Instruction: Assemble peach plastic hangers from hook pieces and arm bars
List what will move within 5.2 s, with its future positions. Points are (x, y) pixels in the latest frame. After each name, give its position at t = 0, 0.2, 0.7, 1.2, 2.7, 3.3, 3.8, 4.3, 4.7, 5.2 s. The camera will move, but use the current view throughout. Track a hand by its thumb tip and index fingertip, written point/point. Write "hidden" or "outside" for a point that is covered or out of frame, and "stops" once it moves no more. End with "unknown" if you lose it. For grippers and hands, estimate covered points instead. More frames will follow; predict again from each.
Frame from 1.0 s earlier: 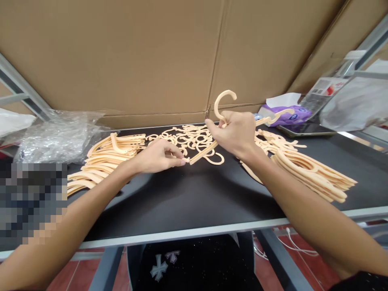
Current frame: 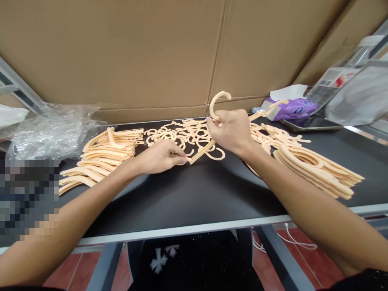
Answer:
peach folding hanger: (221, 129) (221, 129) (221, 129) (219, 128) (219, 128) (218, 127) (218, 125) (244, 104) (214, 131) (179, 105)
left hand: (187, 160)/(188, 164) (187, 161)/(186, 166) (188, 164)/(188, 167) (189, 165)/(189, 168) (185, 162)/(187, 167) (187, 163)/(187, 171) (184, 161)/(185, 168) (201, 167)/(208, 164) (201, 145)/(207, 158) (166, 118)/(174, 132)
right hand: (211, 120)/(215, 129) (212, 120)/(215, 129) (212, 119)/(221, 126) (211, 119)/(221, 125) (210, 120)/(220, 126) (212, 121)/(219, 127) (212, 121)/(217, 127) (234, 86)/(243, 108) (202, 110)/(220, 136) (194, 126)/(194, 125)

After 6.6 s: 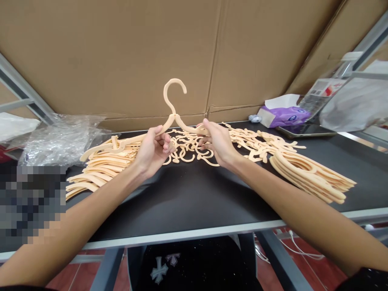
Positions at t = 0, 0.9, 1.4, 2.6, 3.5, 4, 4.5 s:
peach folding hanger: (176, 117) (186, 109) (180, 114) (185, 200) (191, 200) (185, 179) (185, 179)
left hand: (162, 125)/(165, 140) (145, 120)/(137, 112) (171, 142)/(167, 131) (179, 216)/(181, 187) (169, 191)/(171, 189) (169, 179)/(169, 169) (166, 216)/(171, 185)
right hand: (204, 118)/(198, 128) (213, 112)/(213, 125) (209, 114)/(210, 127) (192, 181)/(193, 184) (198, 179)/(188, 176) (200, 164)/(197, 167) (212, 198)/(205, 180)

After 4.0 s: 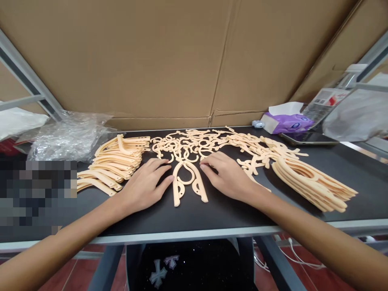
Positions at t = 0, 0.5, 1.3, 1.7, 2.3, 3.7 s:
peach folding hanger: (188, 179) (188, 180) (188, 180) (189, 184) (201, 190) (205, 189)
left hand: (173, 179)/(172, 170) (168, 215)/(174, 185) (167, 215)/(176, 189) (164, 215)/(181, 201) (163, 212)/(178, 198) (164, 213)/(178, 197)
right hand: (203, 166)/(200, 169) (215, 199)/(208, 182) (214, 198)/(204, 182) (197, 214)/(188, 188) (215, 207)/(207, 199) (220, 204)/(211, 191)

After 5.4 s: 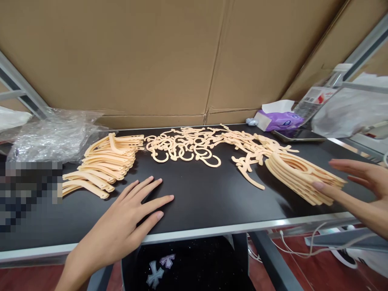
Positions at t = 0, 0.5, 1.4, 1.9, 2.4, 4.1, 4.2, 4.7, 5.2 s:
peach folding hanger: (297, 167) (295, 167) (293, 167) (294, 167) (295, 167) (304, 163) stops
stack of folded peach hangers: (301, 179) (301, 179) (300, 179) (300, 179) (301, 179) (308, 173) stops
peach hook piece: (211, 161) (211, 161) (211, 161) (211, 161) (211, 161) (189, 161) (189, 162) (203, 155) (196, 156)
peach hanger arm bar: (87, 185) (87, 185) (87, 185) (87, 185) (87, 185) (87, 185) (87, 185) (92, 201) (166, 194)

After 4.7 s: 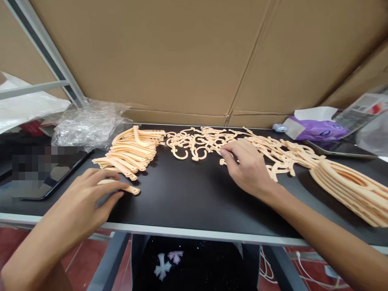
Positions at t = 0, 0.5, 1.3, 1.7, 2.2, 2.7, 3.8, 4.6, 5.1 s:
peach hook piece: (227, 156) (217, 157) (214, 162) (217, 154) (206, 160) (194, 151) (193, 152) (193, 154) (190, 157)
peach hanger arm bar: (118, 185) (186, 190) (200, 171) (212, 176) (209, 176) (207, 178) (201, 188) (221, 165) (226, 165)
left hand: (124, 190)/(133, 189) (188, 199)/(200, 192) (200, 174)/(207, 177) (205, 179)/(215, 185) (208, 169)/(206, 172) (200, 157)/(198, 159) (202, 160)/(200, 162) (202, 165)/(201, 166) (201, 168)/(200, 170)
right hand: (225, 151)/(220, 154) (226, 149)/(222, 153) (219, 155)/(217, 155) (229, 149)/(229, 149) (224, 158)/(221, 158) (204, 180)/(204, 183) (208, 188)/(197, 189) (212, 169)/(215, 170) (219, 169)/(214, 172)

